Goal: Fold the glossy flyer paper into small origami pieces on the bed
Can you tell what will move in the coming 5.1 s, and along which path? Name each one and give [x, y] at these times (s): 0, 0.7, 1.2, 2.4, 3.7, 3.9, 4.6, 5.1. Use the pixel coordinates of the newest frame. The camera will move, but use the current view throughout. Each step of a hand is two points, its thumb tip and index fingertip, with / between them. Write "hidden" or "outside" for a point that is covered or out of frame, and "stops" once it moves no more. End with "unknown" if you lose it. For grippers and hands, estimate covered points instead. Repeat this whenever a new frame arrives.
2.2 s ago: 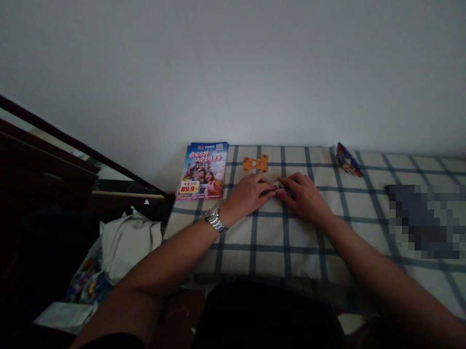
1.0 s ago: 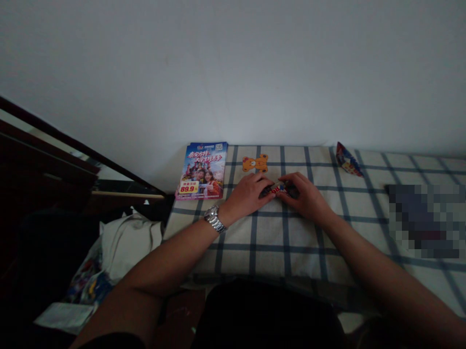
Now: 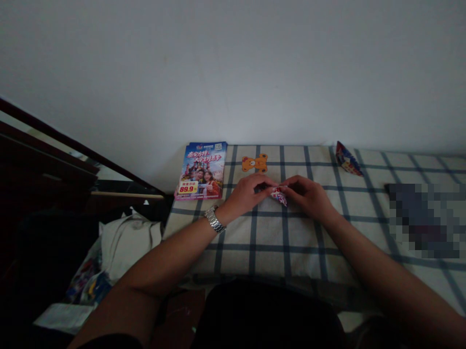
left hand: [275, 190]/[277, 188] [276, 188]/[276, 188] [275, 185]/[276, 181] [270, 181]/[268, 181] [275, 187]/[275, 188] [276, 188]/[276, 188] [272, 180]/[269, 184] [270, 183]/[267, 186]

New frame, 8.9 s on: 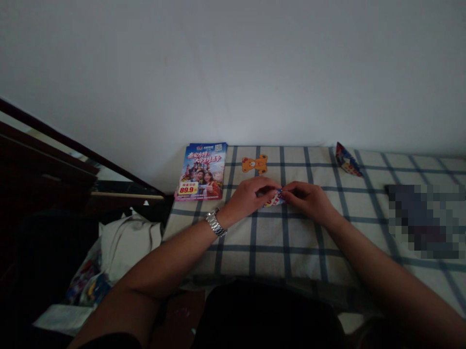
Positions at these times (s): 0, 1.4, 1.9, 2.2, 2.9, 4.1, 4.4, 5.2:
small folded glossy flyer paper: [276, 198] [272, 188] [272, 187] [273, 186] [273, 186] [274, 186] [274, 186] [275, 192]
left hand: [276, 192]/[281, 190] [268, 183]/[273, 180] [269, 183]/[273, 181] [270, 183]/[273, 181] [271, 183]/[274, 180] [270, 182]/[273, 179] [269, 181]/[272, 178] [273, 187]/[277, 185]
right hand: [282, 193]/[281, 196] [287, 187]/[288, 183] [288, 186]/[289, 181] [289, 184]/[288, 182] [290, 183]/[287, 184] [291, 181]/[290, 183] [292, 181]/[291, 183] [285, 188]/[283, 191]

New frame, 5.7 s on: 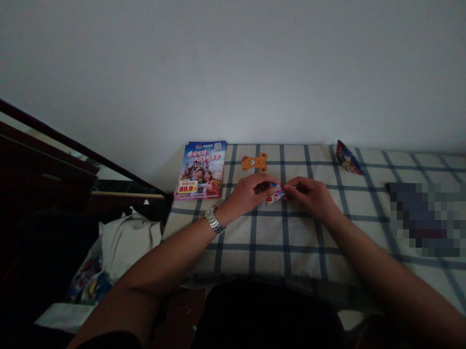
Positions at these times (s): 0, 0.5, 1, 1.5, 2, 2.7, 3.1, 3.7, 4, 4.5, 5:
left hand: [276, 190]/[279, 186] [275, 187]/[278, 184] [274, 185]/[278, 182] [272, 184]/[276, 181] [272, 184]/[276, 181] [276, 188]/[276, 185] [276, 187]/[275, 185] [278, 190]/[276, 187] [278, 189]/[276, 189] [280, 192]/[272, 194] [281, 190]/[279, 191]
right hand: [283, 188]/[283, 191] [286, 186]/[283, 184] [286, 185]/[286, 185] [290, 181]/[286, 183] [291, 180]/[287, 190] [285, 186]/[286, 195] [285, 185]/[284, 192] [283, 189]/[283, 195] [283, 189]/[282, 192] [285, 188]/[283, 190] [281, 196]/[281, 201]

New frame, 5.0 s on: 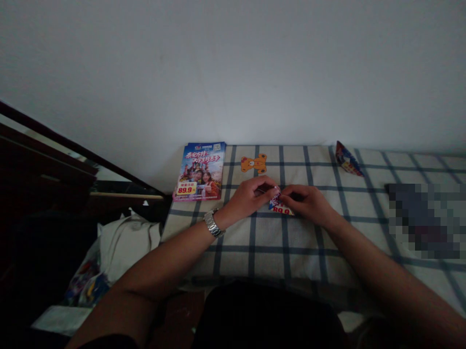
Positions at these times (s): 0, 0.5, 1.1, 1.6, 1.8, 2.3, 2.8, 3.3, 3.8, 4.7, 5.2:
small folded glossy flyer paper: [278, 203] [277, 197] [276, 198] [276, 197] [276, 198] [275, 195] [274, 197] [274, 196] [273, 197] stops
right hand: [280, 198]/[280, 202] [281, 195]/[281, 198] [280, 196]/[279, 199] [280, 194]/[281, 199] [280, 194]/[281, 199] [281, 194]/[281, 196] [280, 195]/[279, 200] [280, 194]/[277, 193] [281, 194]/[280, 200] [280, 194]/[278, 195] [280, 196]/[277, 199]

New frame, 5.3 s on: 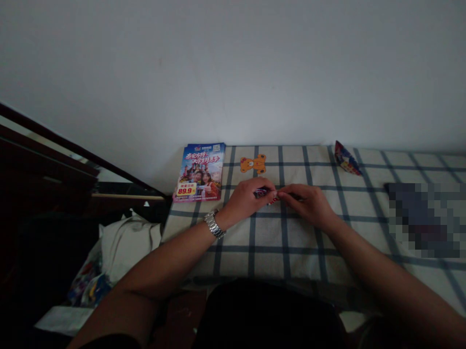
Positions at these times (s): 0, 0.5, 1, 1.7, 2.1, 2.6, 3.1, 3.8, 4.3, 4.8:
right hand: [280, 196]/[277, 199] [281, 194]/[278, 193] [280, 196]/[278, 199] [281, 195]/[279, 194] [282, 195]/[280, 197] [282, 191]/[282, 191] [282, 192]/[283, 193] [280, 196]/[279, 197] [283, 190]/[282, 192] [280, 195]/[278, 196]

